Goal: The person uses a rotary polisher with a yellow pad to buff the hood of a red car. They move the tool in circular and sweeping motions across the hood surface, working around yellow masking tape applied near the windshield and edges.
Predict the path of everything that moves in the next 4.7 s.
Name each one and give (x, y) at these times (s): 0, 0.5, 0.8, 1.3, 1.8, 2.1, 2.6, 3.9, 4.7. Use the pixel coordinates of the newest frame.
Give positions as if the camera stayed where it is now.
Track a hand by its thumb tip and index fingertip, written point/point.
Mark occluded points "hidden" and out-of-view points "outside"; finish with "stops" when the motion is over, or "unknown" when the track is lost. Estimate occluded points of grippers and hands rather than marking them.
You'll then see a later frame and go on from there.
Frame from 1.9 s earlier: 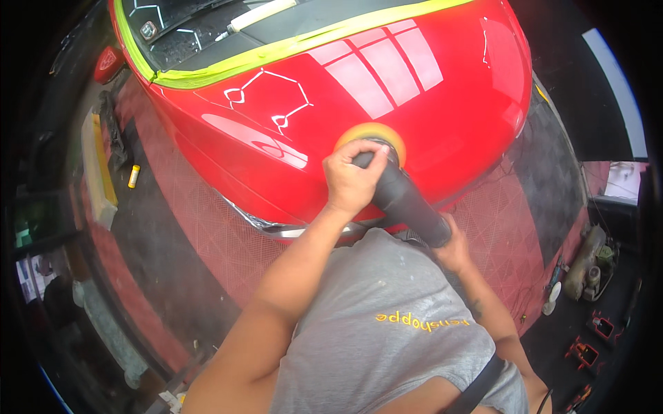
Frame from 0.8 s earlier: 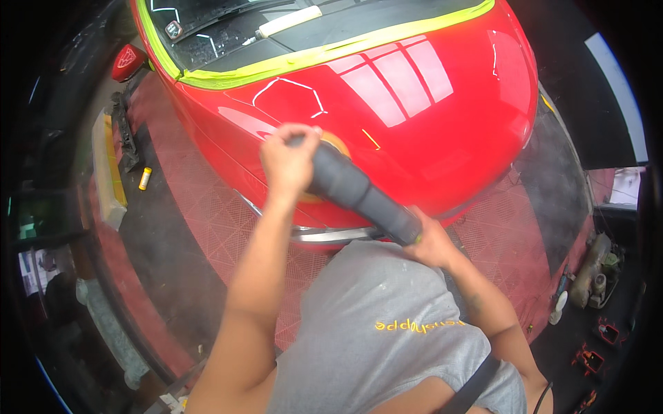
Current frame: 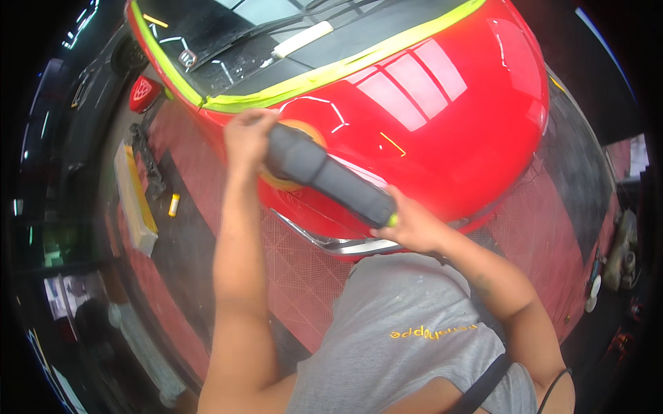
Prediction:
black rotary polisher with yellow pad: (323, 174) (376, 151) (462, 141) (484, 172) (378, 154) (439, 144) (477, 85) (459, 138) (413, 161)
left hand: (278, 112)/(274, 113) (353, 80)/(347, 81) (468, 82)/(457, 77) (494, 119)/(485, 118) (330, 79)/(329, 80) (405, 68)/(398, 68) (454, 23)/(450, 24) (443, 81)/(439, 81) (375, 101)/(372, 104)
right hand: (375, 233)/(383, 190) (408, 221)/(422, 188) (465, 214)/(482, 189) (475, 244)/(488, 222) (416, 227)/(430, 176) (458, 212)/(476, 170) (500, 142)/(509, 116) (470, 215)/(491, 172) (468, 216)/(463, 181)

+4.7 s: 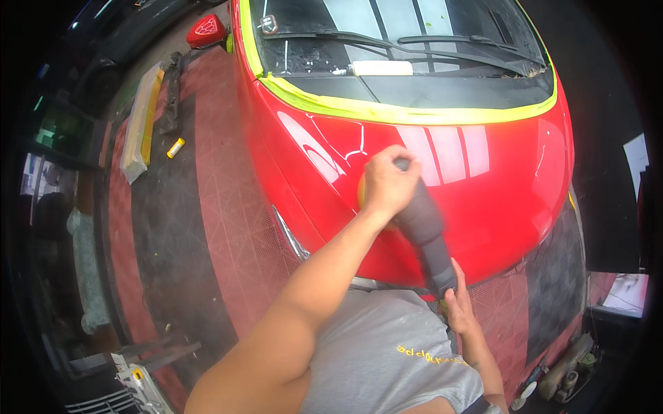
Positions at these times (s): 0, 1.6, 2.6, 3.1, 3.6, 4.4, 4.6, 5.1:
black rotary polisher with yellow pad: (423, 226) (375, 247) (259, 130) (301, 168) (271, 139) (245, 118) (245, 127) (241, 121)
left hand: (418, 160)/(413, 161) (368, 177)/(364, 177) (262, 61)/(262, 60) (305, 96)/(303, 93) (274, 72)/(273, 70) (245, 55)/(247, 50) (246, 63)/(248, 60) (243, 55)/(245, 50)
right hand: (446, 292)/(455, 259) (382, 320)/(408, 278) (271, 213)/(297, 163) (310, 261)/(338, 210) (285, 228)/(311, 176) (259, 196)/(282, 147) (259, 208)/(284, 160) (251, 200)/(275, 152)

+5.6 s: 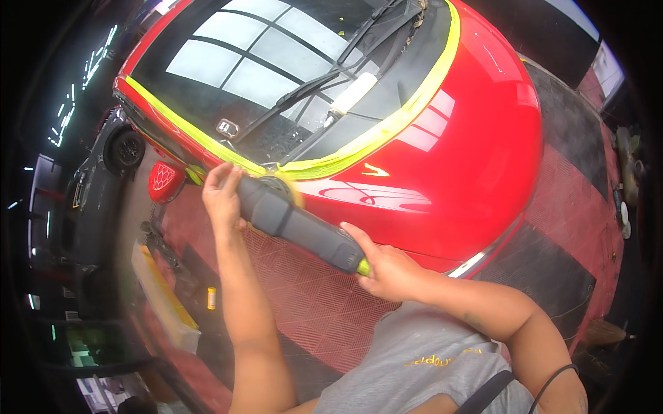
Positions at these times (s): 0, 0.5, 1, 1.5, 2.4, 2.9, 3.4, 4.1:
black rotary polisher with yellow pad: (293, 223) (373, 228) (430, 240) (461, 251) (383, 265) (328, 253) (424, 265) (512, 250)
left hand: (237, 168)/(232, 164) (322, 171)/(313, 168) (391, 178)/(381, 175) (434, 189)/(427, 188) (339, 230)/(338, 226) (276, 222)/(275, 218) (414, 225)/(409, 224) (525, 216)/(518, 214)
right hand: (366, 280)/(349, 223) (438, 290)/(429, 235) (474, 304)/(473, 253) (489, 305)/(491, 264) (440, 302)/(436, 265) (391, 289)/(385, 252) (444, 304)/(458, 281) (515, 288)/(519, 268)

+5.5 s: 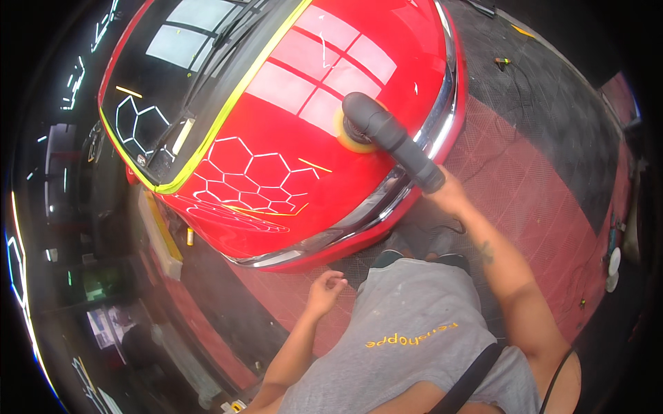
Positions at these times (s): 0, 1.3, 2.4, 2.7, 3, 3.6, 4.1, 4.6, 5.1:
black rotary polisher with yellow pad: (388, 138) (429, 148) (400, 115) (367, 116) (387, 92) (407, 15) (369, 0) (362, 30) (391, 8)
left hand: (345, 281)/(342, 275) (406, 119)/(402, 118) (364, 83)/(360, 90) (310, 92)/(309, 97) (334, 61)/(332, 67) outside outside (313, 6)/(310, 11) (403, 5)/(388, 19)
right hand: (423, 194)/(428, 170) (466, 174)/(461, 154) (453, 141)/(447, 126) (430, 135)/(415, 109) (440, 125)/(429, 89) (446, 47)/(440, 29) (408, 17)/(403, 5) (413, 54)/(403, 36) (432, 38)/(428, 23)

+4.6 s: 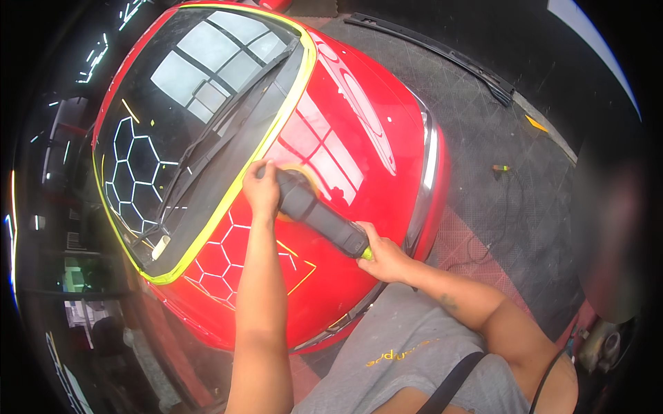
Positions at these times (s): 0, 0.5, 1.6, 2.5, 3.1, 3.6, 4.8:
black rotary polisher with yellow pad: (315, 213) (363, 173) (317, 163) (314, 159) (296, 247) (259, 240) (233, 267)
left hand: (270, 159)/(269, 161) (376, 175)/(357, 181) (314, 152)/(320, 153) (318, 144)/(322, 147) (305, 244)/(307, 235) (259, 229)/(268, 223) (227, 255)/(236, 247)
right hand: (359, 261)/(361, 223) (392, 234)/(401, 200) (359, 214)/(361, 174) (361, 200)/(365, 171) (352, 293)/(351, 254) (307, 276)/(309, 237) (271, 296)/(273, 258)

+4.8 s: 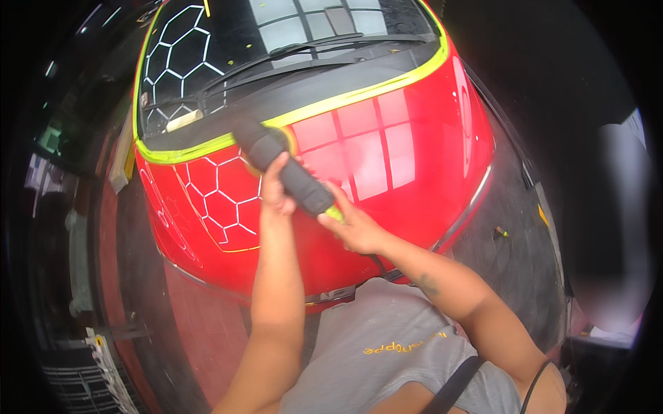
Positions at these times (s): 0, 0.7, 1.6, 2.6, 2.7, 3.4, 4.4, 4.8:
black rotary polisher with yellow pad: (285, 171) (394, 171) (330, 242) (438, 218) (437, 220) (341, 279) (414, 255) (447, 239)
left hand: (285, 155)/(294, 155) (396, 176)/(388, 186) (296, 186)/(297, 186) (444, 173)/(435, 171) (442, 174)/(432, 172) (329, 237)/(326, 238) (440, 235)/(434, 230) (467, 208)/(460, 205)
right hand: (321, 219)/(333, 184) (414, 236)/(431, 211) (359, 293)/(375, 259) (436, 267)/(448, 254) (435, 268)/(447, 255) (354, 319)/(372, 298) (396, 296)/(407, 281) (436, 280)/(442, 267)

